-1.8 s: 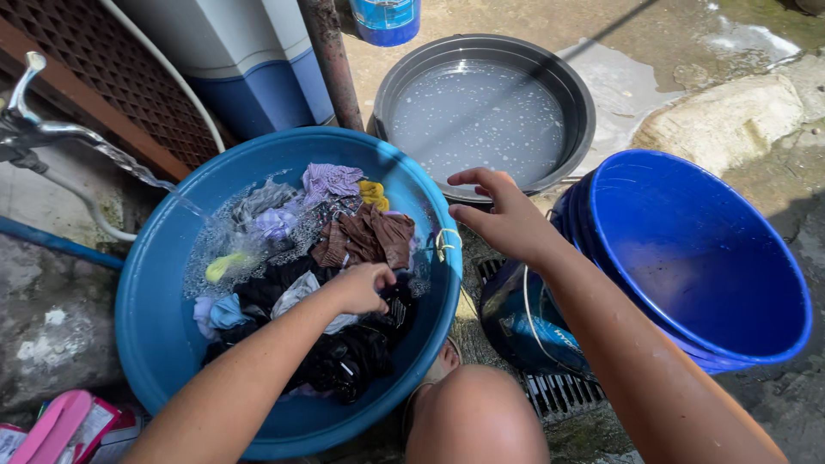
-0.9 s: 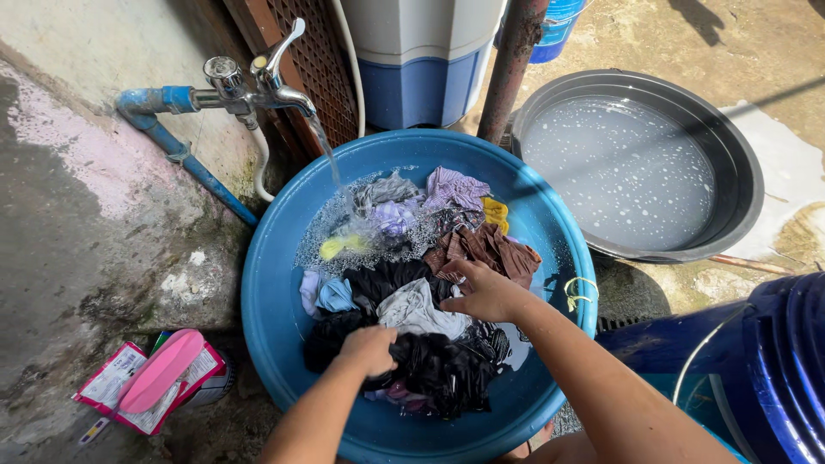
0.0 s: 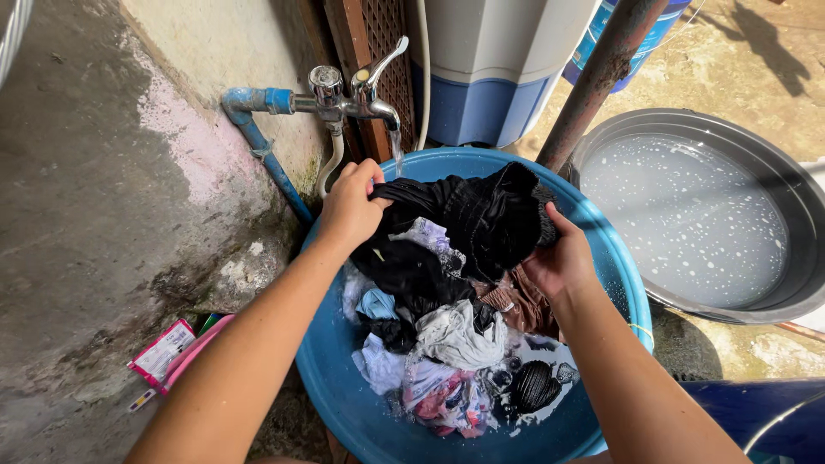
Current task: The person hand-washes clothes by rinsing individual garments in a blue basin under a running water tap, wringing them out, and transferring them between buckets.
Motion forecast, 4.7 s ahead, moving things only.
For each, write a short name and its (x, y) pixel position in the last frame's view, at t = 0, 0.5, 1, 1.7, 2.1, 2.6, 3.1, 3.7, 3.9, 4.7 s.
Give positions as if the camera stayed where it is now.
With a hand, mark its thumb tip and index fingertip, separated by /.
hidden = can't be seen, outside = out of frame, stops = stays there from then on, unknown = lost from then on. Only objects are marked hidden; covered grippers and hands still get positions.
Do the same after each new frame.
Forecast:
black shorts with elastic waistband: (458, 229) (479, 257) (428, 231) (425, 246) (429, 269) (433, 284) (450, 176) (449, 177) (449, 238) (438, 328)
left hand: (397, 209)/(383, 188) (424, 228)/(418, 221) (340, 228)/(342, 220) (417, 272)/(412, 264) (421, 305)/(417, 303) (381, 292)/(387, 288) (341, 151)/(363, 120) (354, 104)/(400, 71) (389, 212)/(402, 204) (423, 287)/(426, 272)
right hand: (545, 204)/(525, 202) (540, 216)/(527, 205) (515, 195)/(511, 192) (434, 280)/(437, 255) (449, 317)/(455, 319) (498, 268)/(492, 271) (594, 77)/(570, 85) (604, 87)/(596, 80) (516, 196)/(524, 199) (441, 292)/(446, 279)

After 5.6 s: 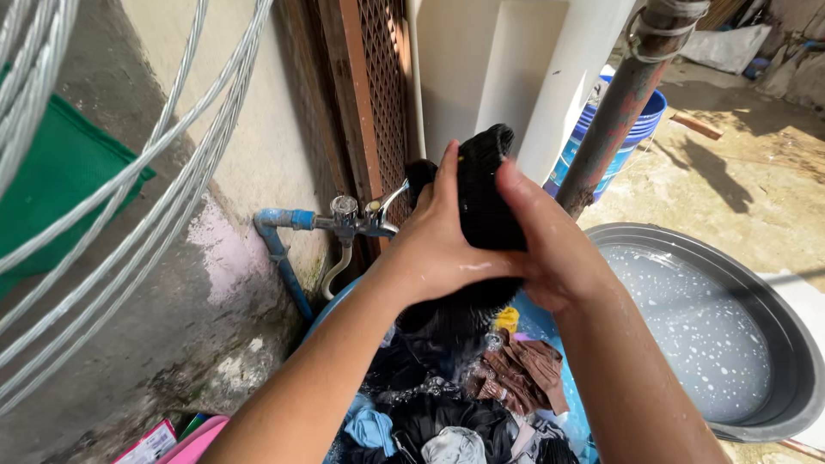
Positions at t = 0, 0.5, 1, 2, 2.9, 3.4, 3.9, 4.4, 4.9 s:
black shorts with elastic waistband: (474, 238) (435, 378) (557, 263) (517, 323) (515, 380) (531, 452) (517, 347) (450, 349) (446, 390)
left hand: (506, 260)/(442, 158) (422, 365)/(418, 364) (532, 172)/(545, 177) (513, 402)/(487, 298) (494, 420)/(489, 380) outside (559, 408)/(557, 375) (392, 291)/(401, 293) (470, 336)/(472, 338)
right hand: (511, 181)/(477, 179) (448, 386)/(468, 315) (441, 390)/(450, 365) (578, 279)/(549, 262) (555, 330)/(552, 313) (562, 383)/(537, 373) (476, 395)/(449, 415) (519, 343)/(488, 318) outside

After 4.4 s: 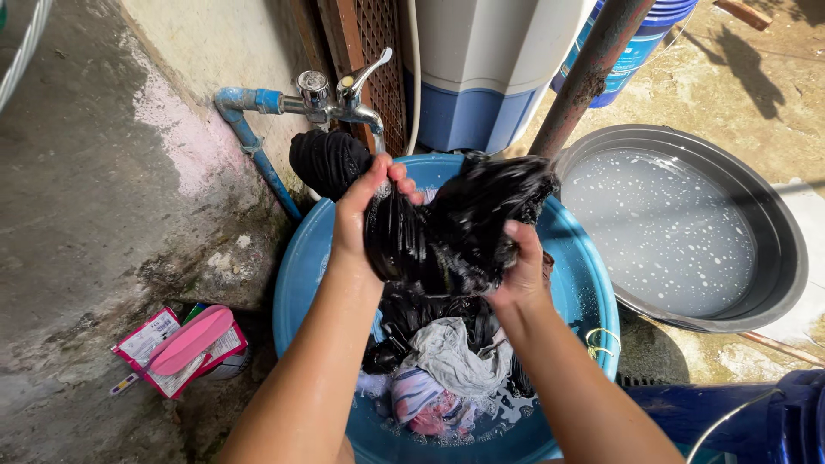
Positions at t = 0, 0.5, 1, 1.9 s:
black shorts with elastic waistband: (438, 232) (432, 274) (488, 208) outside
left hand: (375, 162)/(386, 167) (463, 225)/(465, 229) (502, 258)/(494, 234) outside
right hand: (513, 230)/(483, 205) (459, 375)/(417, 341) (439, 341)/(439, 335) (784, 459)/(721, 421)

